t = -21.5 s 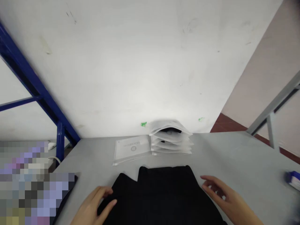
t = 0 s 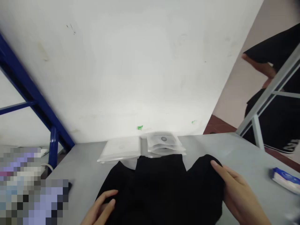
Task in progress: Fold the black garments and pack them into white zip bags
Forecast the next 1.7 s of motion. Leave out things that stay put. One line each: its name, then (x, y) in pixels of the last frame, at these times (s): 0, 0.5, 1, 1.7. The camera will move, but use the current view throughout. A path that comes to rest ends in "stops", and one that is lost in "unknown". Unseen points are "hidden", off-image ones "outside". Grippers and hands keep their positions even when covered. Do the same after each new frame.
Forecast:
black garment: (162, 199) (159, 199) (156, 199) (156, 196)

